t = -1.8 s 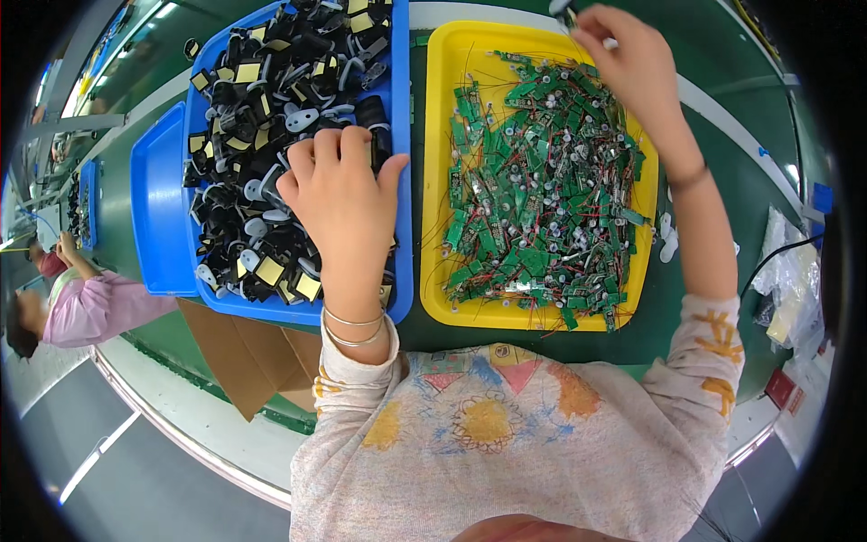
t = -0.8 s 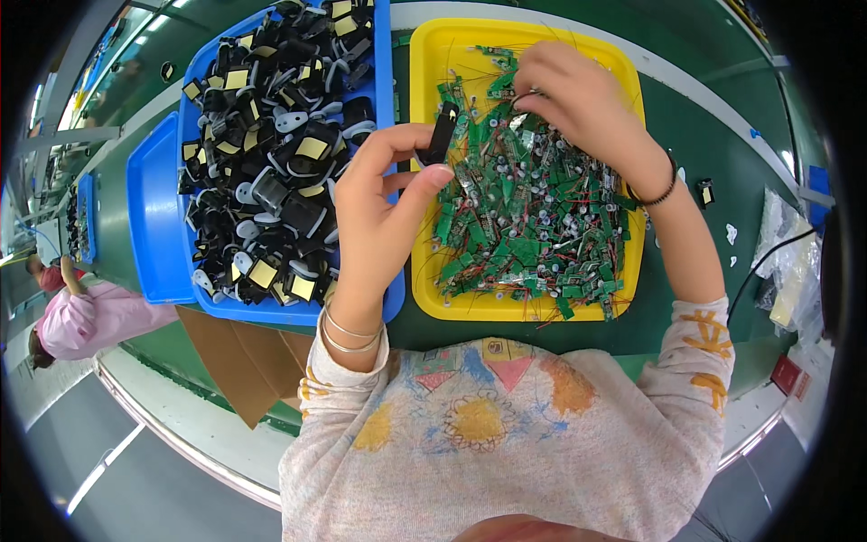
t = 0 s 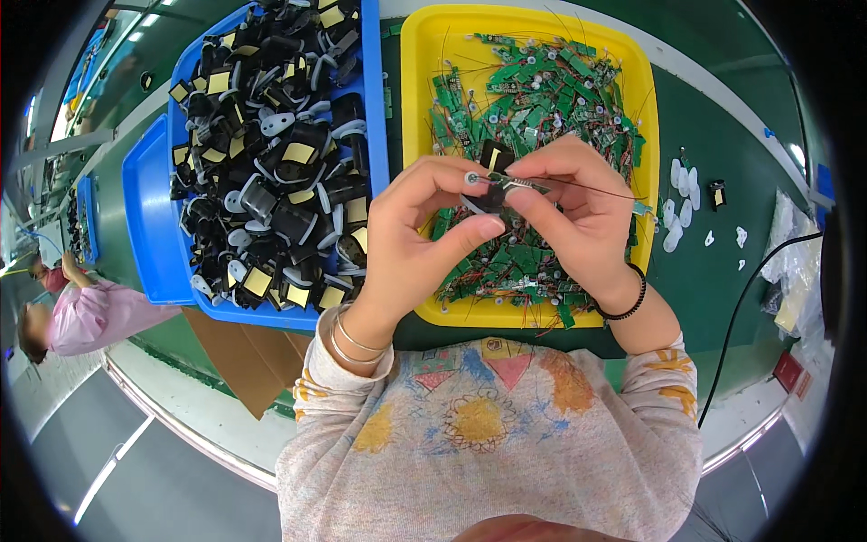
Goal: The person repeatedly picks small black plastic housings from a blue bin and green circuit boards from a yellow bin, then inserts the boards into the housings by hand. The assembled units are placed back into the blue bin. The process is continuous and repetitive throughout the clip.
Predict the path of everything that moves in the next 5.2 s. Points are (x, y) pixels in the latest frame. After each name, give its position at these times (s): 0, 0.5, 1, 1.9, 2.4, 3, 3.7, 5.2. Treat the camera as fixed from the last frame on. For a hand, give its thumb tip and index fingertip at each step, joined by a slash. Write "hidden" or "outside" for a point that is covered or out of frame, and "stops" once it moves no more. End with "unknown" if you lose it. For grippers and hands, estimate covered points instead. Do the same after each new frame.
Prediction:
black plastic housing with grey cap: (492, 176) (471, 164) (472, 168) (459, 193) (448, 202) (454, 192) (470, 189) (488, 196)
green circuit board with wires: (518, 183) (517, 202) (503, 212) (479, 214) (481, 208) (495, 206) (499, 201) (505, 217)
left hand: (497, 227)/(477, 191) (484, 215)/(459, 180) (474, 212)/(461, 182) (476, 221)/(441, 215) (475, 226)/(431, 229) (470, 211)/(445, 161) (494, 221)/(455, 150) (489, 229)/(481, 171)
right hand: (513, 201)/(514, 175) (516, 206)/(526, 192) (510, 216)/(517, 209) (500, 213)/(492, 199) (515, 213)/(485, 192) (506, 213)/(507, 196) (512, 201)/(511, 191) (504, 232)/(512, 221)

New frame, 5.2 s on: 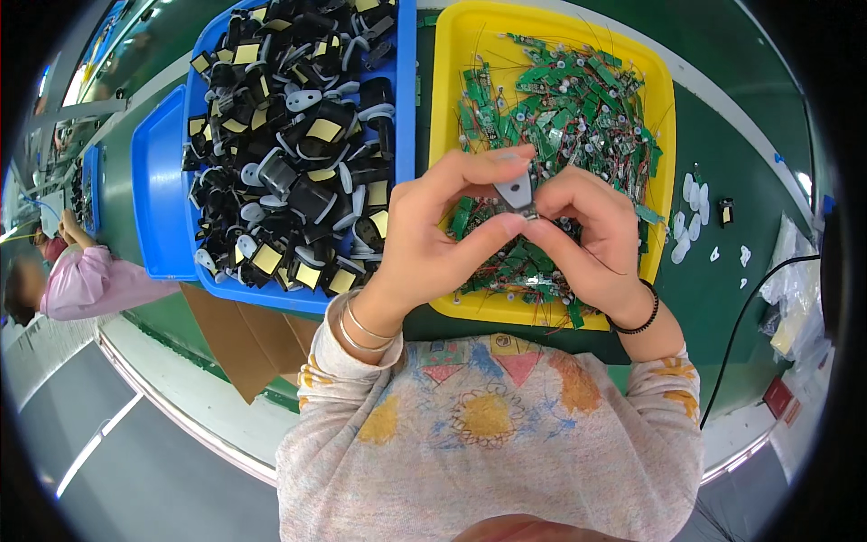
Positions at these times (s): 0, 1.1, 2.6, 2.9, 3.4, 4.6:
black plastic housing with grey cap: hidden (376, 109) (507, 168) (507, 171) (503, 179) (475, 189)
green circuit board with wires: hidden hidden (528, 204) (528, 209) (518, 220) (506, 215)
left hand: (513, 221)/(511, 163) (399, 145)/(365, 125) (512, 220)/(496, 168) (503, 219)/(494, 170) (491, 216)/(491, 178) (506, 227)/(463, 213)
right hand: (527, 225)/(536, 215) (477, 132)/(502, 112) (529, 207)/(544, 198) (523, 215)/(535, 203) (513, 224)/(529, 214) (515, 217)/(510, 203)

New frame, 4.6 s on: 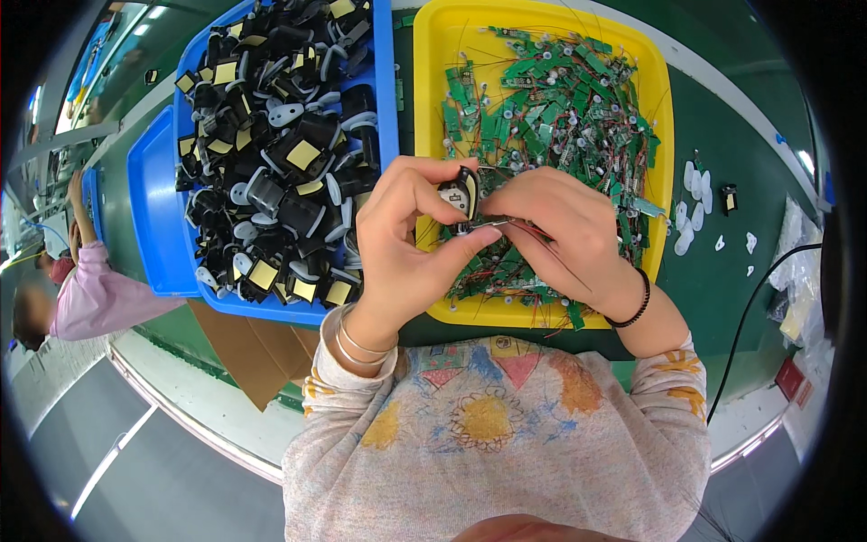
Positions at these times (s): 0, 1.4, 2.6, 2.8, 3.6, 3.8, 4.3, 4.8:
black plastic housing with grey cap: (462, 195) (478, 207) (495, 208) (488, 208) (465, 189) outside outside outside
green circuit board with wires: (496, 221) (508, 205) (490, 190) (487, 193) hidden hidden hidden hidden
black plastic housing with grey cap: hidden hidden hidden hidden hidden hidden (326, 134) (332, 114)
left hand: (497, 233)/(451, 221) (474, 207)/(459, 158) (473, 200)/(479, 138) (466, 197)/(470, 140) (463, 192)/(422, 116) (362, 142)/(328, 124) (341, 143)/(324, 127) (320, 125)/(320, 118)
right hand: (505, 221)/(498, 209) (516, 214)/(514, 192) (498, 208)/(509, 196) (499, 209)/(507, 195) (529, 199)/(537, 180) (583, 13)/(586, 3) outside (519, 83)/(519, 70)

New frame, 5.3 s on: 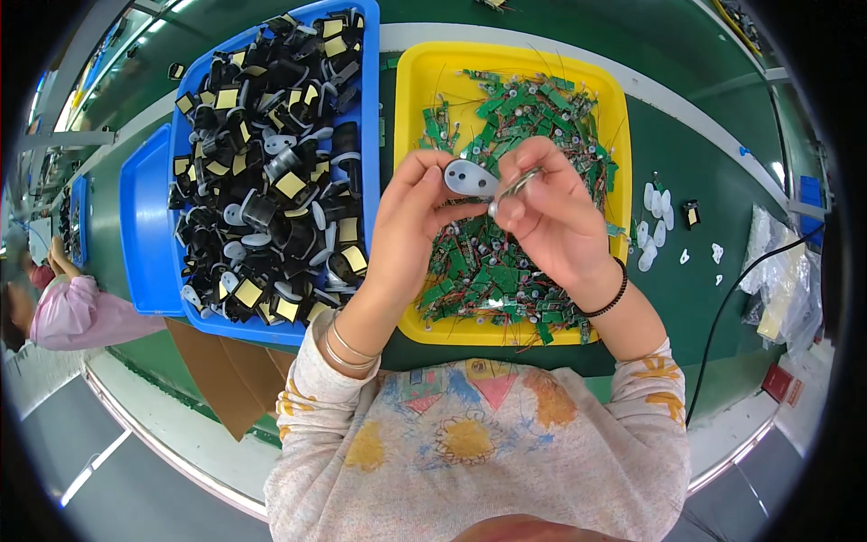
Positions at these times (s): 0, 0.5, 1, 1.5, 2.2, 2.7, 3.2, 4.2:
black plastic housing with grey cap: (470, 179) (482, 191) (471, 179) (471, 181) (470, 189) (470, 181) (457, 198) (437, 198)
green circuit board with wires: (516, 186) (530, 186) (516, 199) (507, 214) (490, 225) (480, 213) stops
left hand: (436, 168)/(456, 161) (483, 220)/(480, 191) (481, 223)/(466, 190) (481, 224)/(465, 194) (469, 226)/(460, 196) (489, 229)/(455, 199) (467, 231)/(439, 225) (454, 210)/(437, 177)
right hand: (534, 187)/(523, 157) (542, 192)/(540, 172) (507, 215)/(520, 190) (498, 218)/(516, 209) (484, 237)/(494, 219) (489, 214)/(490, 203) (482, 223)/(484, 209) (489, 232)/(492, 219)

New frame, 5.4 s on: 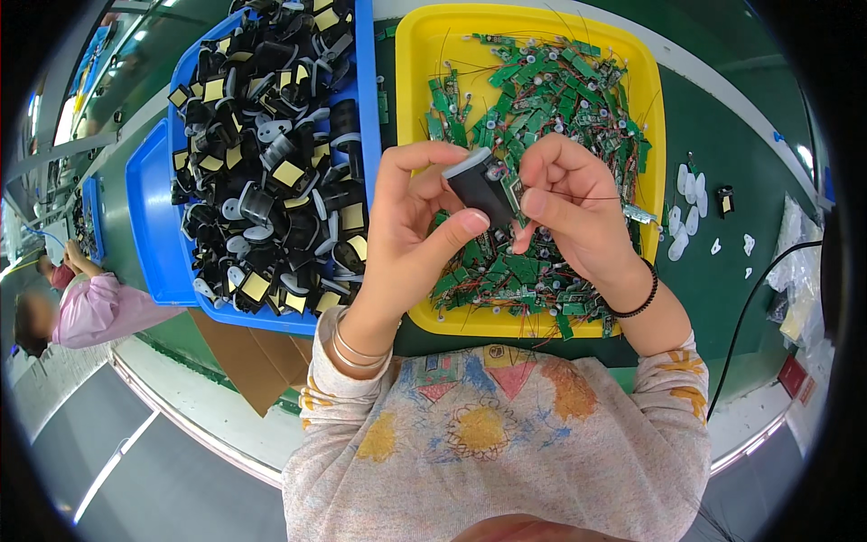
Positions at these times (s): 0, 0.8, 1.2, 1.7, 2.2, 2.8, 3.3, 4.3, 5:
black plastic housing with grey cap: (478, 190) (477, 183) (473, 181) (466, 184) (451, 208) outside outside hidden hidden
green circuit board with wires: (513, 194) (501, 202) (485, 214) (491, 216) (483, 227) hidden hidden hidden hidden
black plastic housing with grey cap: hidden hidden hidden hidden hidden hidden hidden (369, 161) (428, 156)
left hand: (484, 217)/(449, 151) (483, 220)/(452, 159) (476, 219)/(458, 157) (462, 216)/(457, 159) (498, 250)/(476, 162) (329, 145)/(290, 131) (290, 153)/(277, 159) (347, 187)/(362, 137) (389, 170)/(411, 149)
right hand: (524, 196)/(525, 180) (508, 213)/(506, 200) (494, 225)/(504, 215) (499, 230)/(510, 218) (491, 238)/(494, 224) outside (538, 54)/(532, 25) (589, 222)/(579, 192) (579, 190)/(587, 167)

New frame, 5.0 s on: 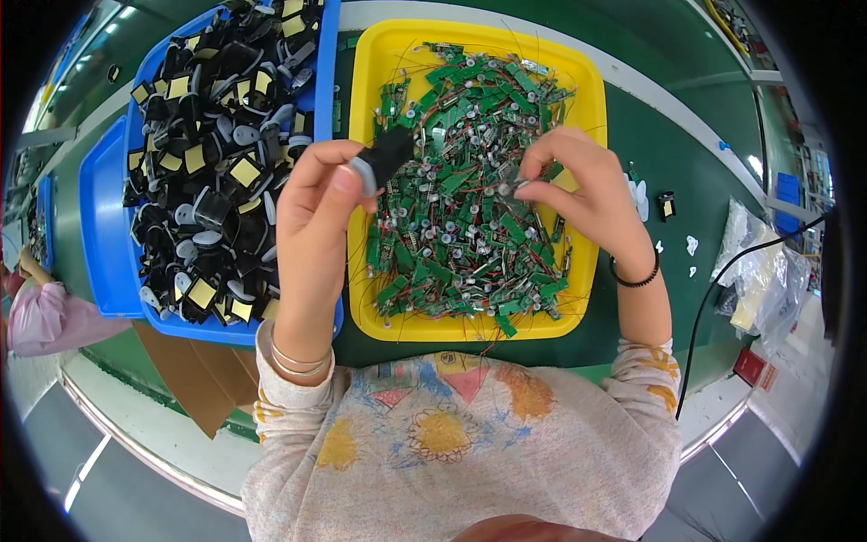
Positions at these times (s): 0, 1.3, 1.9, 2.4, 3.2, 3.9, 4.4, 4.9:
black plastic housing with grey cap: (381, 160) (412, 168) (415, 171) (415, 169) (417, 174) (407, 200) (393, 201) (382, 199)
green circuit board with wires: (513, 187) (438, 207) (436, 211) (445, 218) (447, 207) (438, 229) (440, 219) (437, 204)
left hand: (343, 172)/(364, 153) (425, 224)/(406, 189) (419, 223)/(404, 188) (413, 220)/(403, 186) (413, 219)/(401, 188) (430, 238)/(394, 219) (428, 240)/(392, 210) (386, 204)/(356, 161)
right hand: (523, 196)/(532, 174) (451, 215)/(449, 192) (444, 221)/(447, 200) (434, 225)/(438, 204) (431, 216)/(440, 190) (434, 216)/(431, 206) (437, 232)/(423, 210) (449, 213)/(436, 189)

